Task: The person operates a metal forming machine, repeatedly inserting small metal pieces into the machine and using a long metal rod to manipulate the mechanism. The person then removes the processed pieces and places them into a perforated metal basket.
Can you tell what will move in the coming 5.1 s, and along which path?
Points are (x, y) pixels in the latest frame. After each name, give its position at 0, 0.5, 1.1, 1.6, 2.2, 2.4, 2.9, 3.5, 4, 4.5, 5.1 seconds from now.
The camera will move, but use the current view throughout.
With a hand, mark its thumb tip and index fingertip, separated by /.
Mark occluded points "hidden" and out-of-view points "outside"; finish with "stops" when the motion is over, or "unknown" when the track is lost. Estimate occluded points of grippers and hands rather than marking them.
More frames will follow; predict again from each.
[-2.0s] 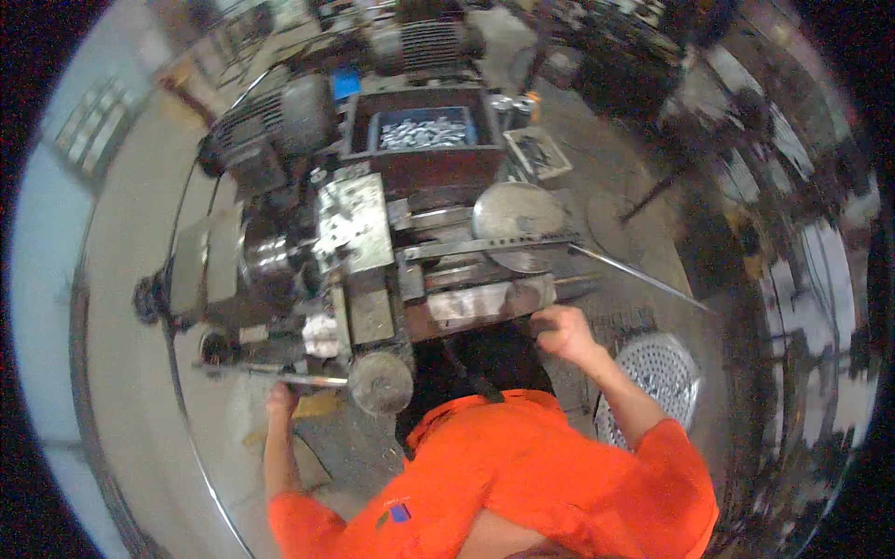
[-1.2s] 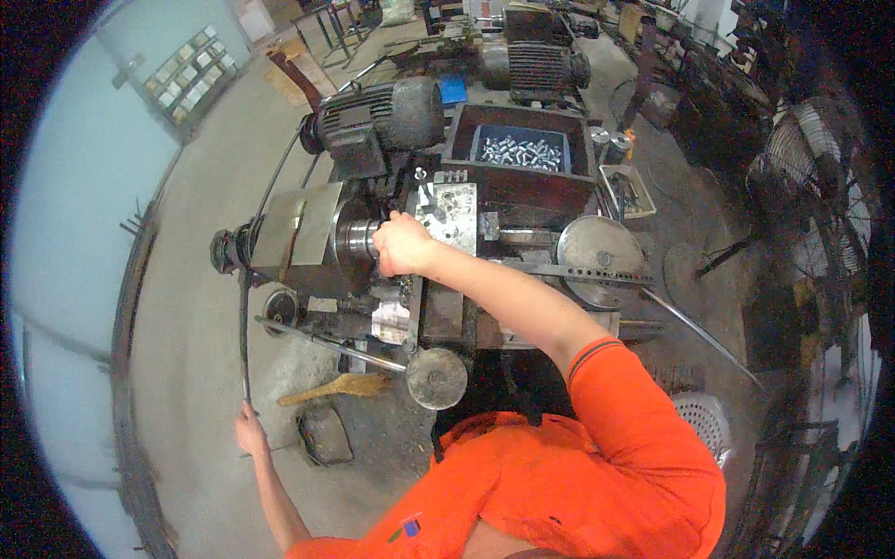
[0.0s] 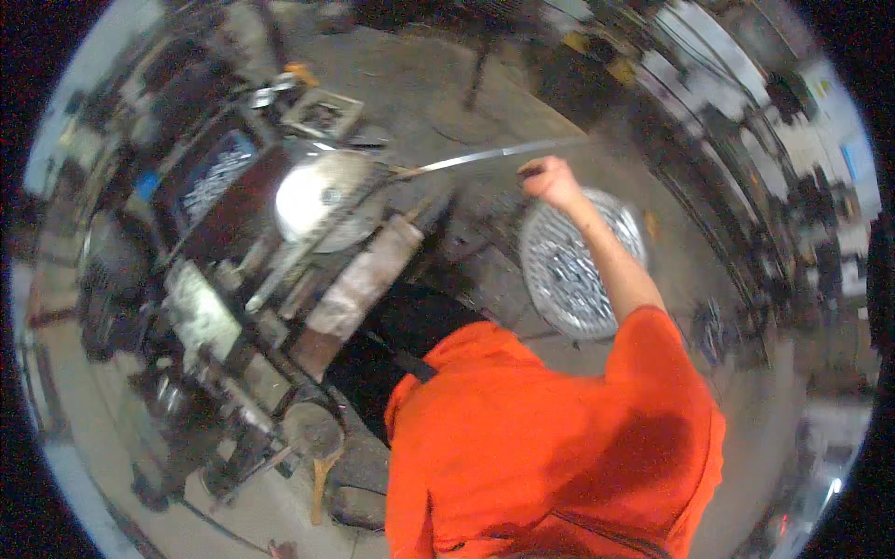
long curved metal lever: (224, 531) (214, 522) (218, 532) (236, 538) (248, 545) (246, 547) outside outside stops
straight steel lever with round hub: (259, 468) (259, 468) (259, 468) (259, 468) (259, 468) (259, 468) (259, 468) (263, 471) (251, 485) (248, 481) (261, 472)
steel lever on large disc: (489, 152) (489, 152) (489, 152) (489, 152) (489, 152) (489, 152) (489, 152) (490, 153) (482, 246) (461, 261) (491, 144)
sliding metal tool block: (204, 310) (204, 310) (204, 310) (204, 310) (204, 310) (204, 310) (204, 310) (204, 310) (189, 336) (185, 334) (203, 320)
left hand: (270, 528)/(274, 530) (265, 521)/(271, 522) (282, 549)/(289, 550) (301, 547)/(292, 554) (314, 558)/outside outside outside (283, 476)/(272, 473) (227, 485)/(232, 486) (226, 479)/(236, 479) (240, 492)/(248, 485)
right hand: (529, 185)/(522, 171) (580, 246)/(584, 246) (581, 236)/(584, 231) (242, 361)/(212, 363) (206, 371)/(198, 367) (203, 374)/(198, 365) (214, 362)/(196, 360) (485, 159)/(478, 138) (519, 281)/(511, 278) (506, 304)/(496, 301) (480, 173)/(477, 133)

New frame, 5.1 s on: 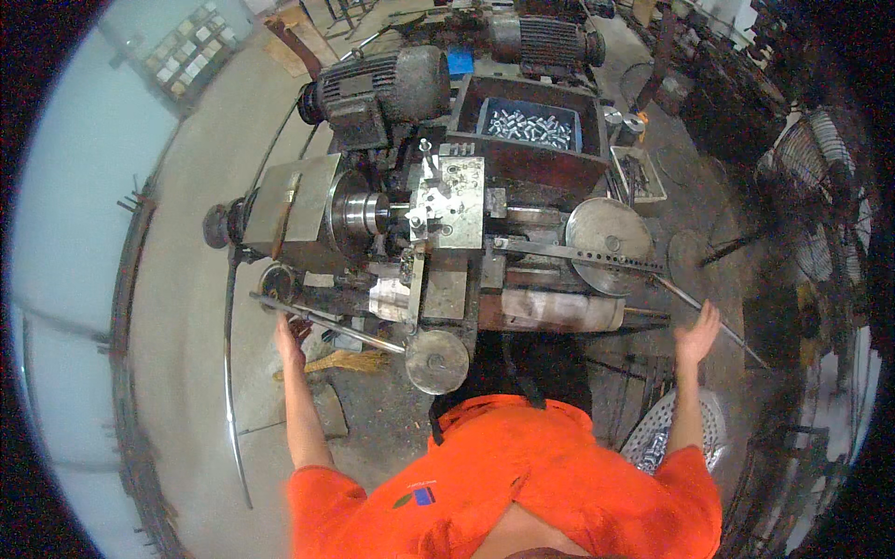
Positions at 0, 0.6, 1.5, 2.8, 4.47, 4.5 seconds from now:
long curved metal lever: (228, 356) (228, 356) (230, 349) (245, 314) (240, 383) (240, 383)
small metal piece: (397, 212) (397, 212) (386, 214) (535, 132) hidden hidden
left hand: (287, 312)/(297, 314) (355, 340)/(343, 341) (242, 395)/(230, 401) (264, 371)/(261, 372) (460, 312)/(478, 329) (461, 311)/(474, 327)
right hand: (685, 325)/(710, 300) (625, 368)/(627, 353) (395, 230)/(400, 218) (539, 155)/(534, 136) (495, 357)/(475, 335) (491, 359)/(472, 335)

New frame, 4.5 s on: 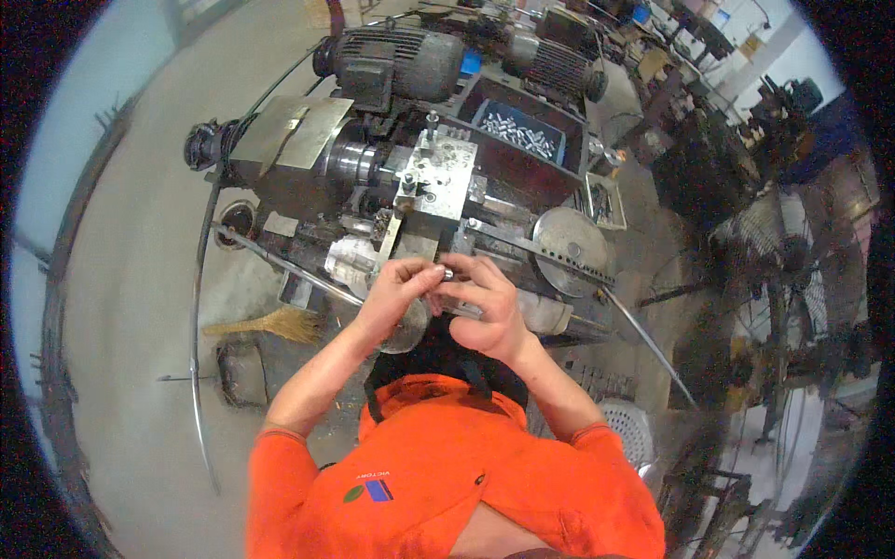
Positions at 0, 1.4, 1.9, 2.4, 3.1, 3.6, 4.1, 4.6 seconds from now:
long curved metal lever: (194, 293) (171, 267) (169, 286) stops
steel lever on large disc: (652, 345) (652, 345) (652, 345) (649, 341) (563, 362) (578, 359) (656, 333) (658, 338)
small metal piece: (446, 273) (404, 172) (382, 175) stops
left hand: (438, 266)/(444, 286) (152, 324)/(150, 324) (258, 293)/(247, 286) (276, 288)/(269, 277) (256, 242)/(261, 253) (252, 245)/(255, 259) (247, 257)/(254, 265) (303, 298)/(291, 298)
right hand: (458, 317)/(445, 291) (391, 184)/(389, 179) (499, 233)/(490, 211) (642, 349)/(649, 337) (545, 404)/(546, 399) (575, 402)/(575, 397) (616, 333)/(645, 312) (560, 368)/(565, 355)

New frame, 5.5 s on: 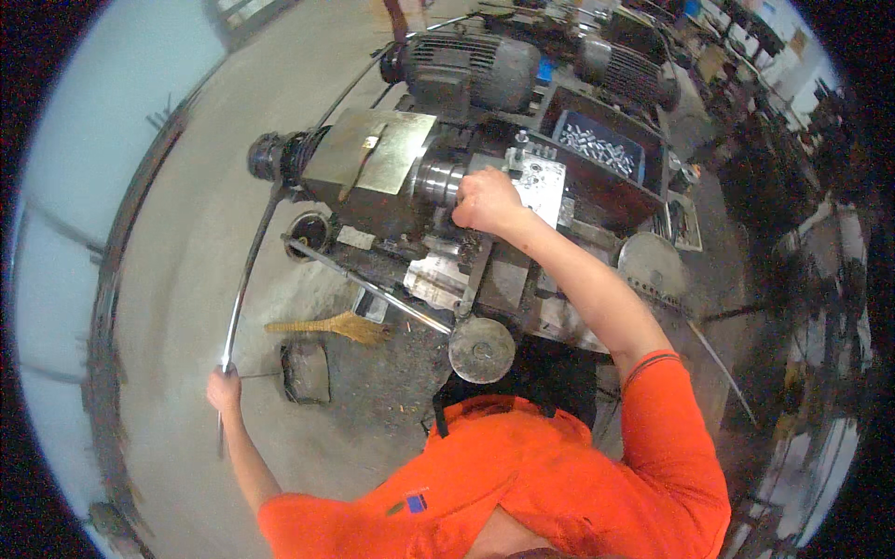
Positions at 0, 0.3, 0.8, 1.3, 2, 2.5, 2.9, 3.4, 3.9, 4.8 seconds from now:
long curved metal lever: (245, 277) (234, 278) (262, 299) (283, 293) (283, 293) (283, 293) (283, 293) (283, 293) (283, 293) (270, 307)
small metal piece: hidden hidden hidden hidden hidden hidden (649, 473) (678, 405) (523, 309) (467, 192)
left hand: (232, 365)/(222, 372) (220, 355)/(213, 365) (275, 385)/(260, 387) (408, 265)/(403, 261) (403, 266)/(401, 252) (399, 263)/(395, 250) (403, 258)/(396, 245) (433, 266)/(431, 251) (517, 305)/(508, 323) (280, 373)/(270, 373)
right hand: (466, 213)/(472, 201) (462, 215)/(465, 204) (465, 210)/(466, 200) (614, 195)/(613, 177) (651, 485)/(649, 487) (642, 482)/(646, 481) (640, 477)/(645, 473) (663, 427)/(671, 409) (533, 353)/(517, 327) (481, 209)/(475, 202)

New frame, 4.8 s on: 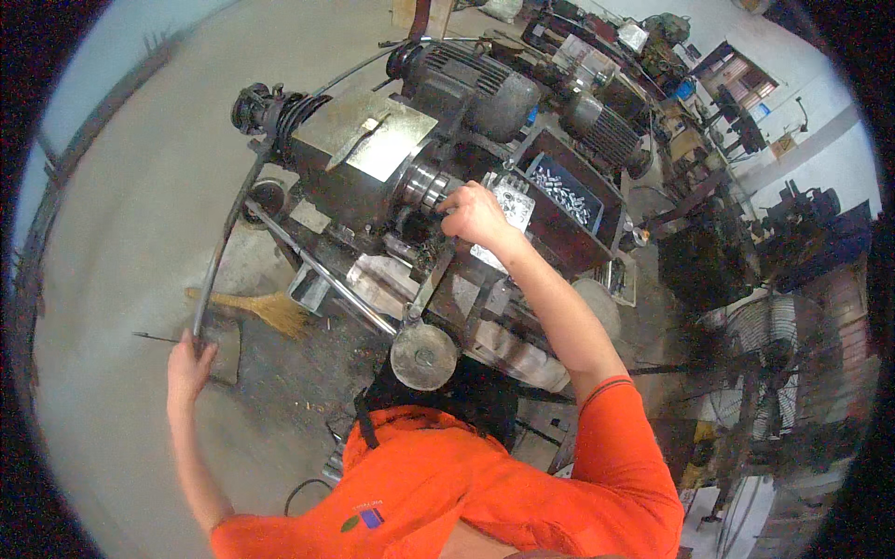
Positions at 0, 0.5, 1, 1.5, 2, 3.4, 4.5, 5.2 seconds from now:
long curved metal lever: (214, 266) (179, 229) (181, 239) (181, 239) (181, 239) (181, 239) (181, 239) (183, 215)
steel lever on large disc: (642, 415) (642, 415) (642, 415) (645, 419) (603, 424) (641, 412) stops
left hand: (209, 341)/(197, 337) (138, 288)/(134, 275) (207, 250)/(201, 240) (287, 280)/(287, 275) (289, 221)/(286, 234) (269, 237)/(273, 244) (227, 253)/(221, 241) (151, 275)/(144, 284)
right hand: (452, 224)/(447, 215) (458, 224)/(452, 214) (490, 262)/(489, 233) (616, 385)/(625, 367) (600, 448)/(609, 448) (609, 408)/(638, 393) (506, 251)/(503, 227) (441, 224)/(446, 218)

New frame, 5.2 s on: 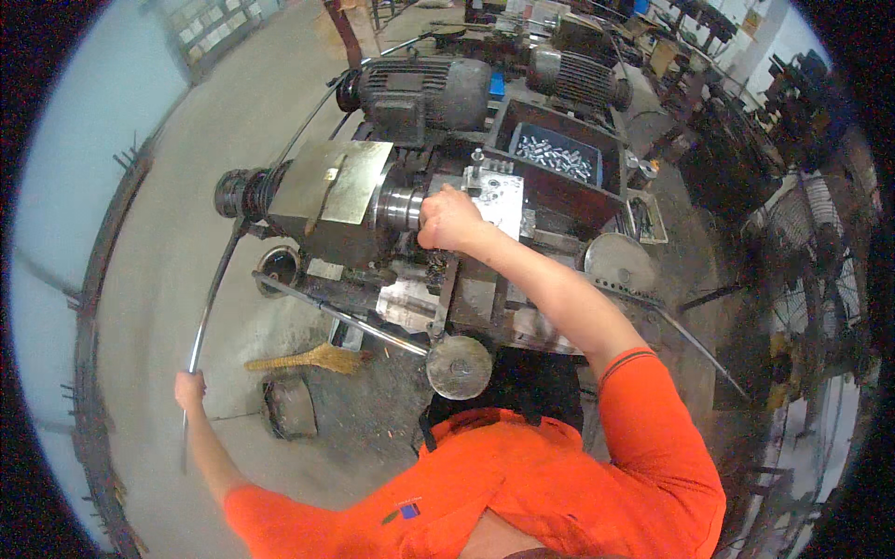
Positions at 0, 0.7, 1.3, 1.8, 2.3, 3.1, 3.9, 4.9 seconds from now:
long curved metal lever: (207, 310) (251, 327) (348, 340) (348, 340) (348, 340) (348, 340) (248, 371) (202, 334)
small metal piece: hidden hidden hidden hidden (630, 384) (475, 311) (429, 220) (428, 213)
left hand: (199, 370)/(197, 380) (265, 408)/(255, 414) (364, 319)/(357, 301) (377, 292)/(367, 287) (413, 309)/(411, 307) (474, 307)/(460, 329) (248, 411)/(250, 417) (288, 342)/(278, 333)
right hand: (433, 235)/(437, 226) (461, 219)/(469, 206) (626, 268)/(624, 249) (635, 456)/(635, 456) (630, 408)/(629, 395) (488, 347)/(478, 326) (441, 228)/(433, 214) (504, 258)/(488, 236)

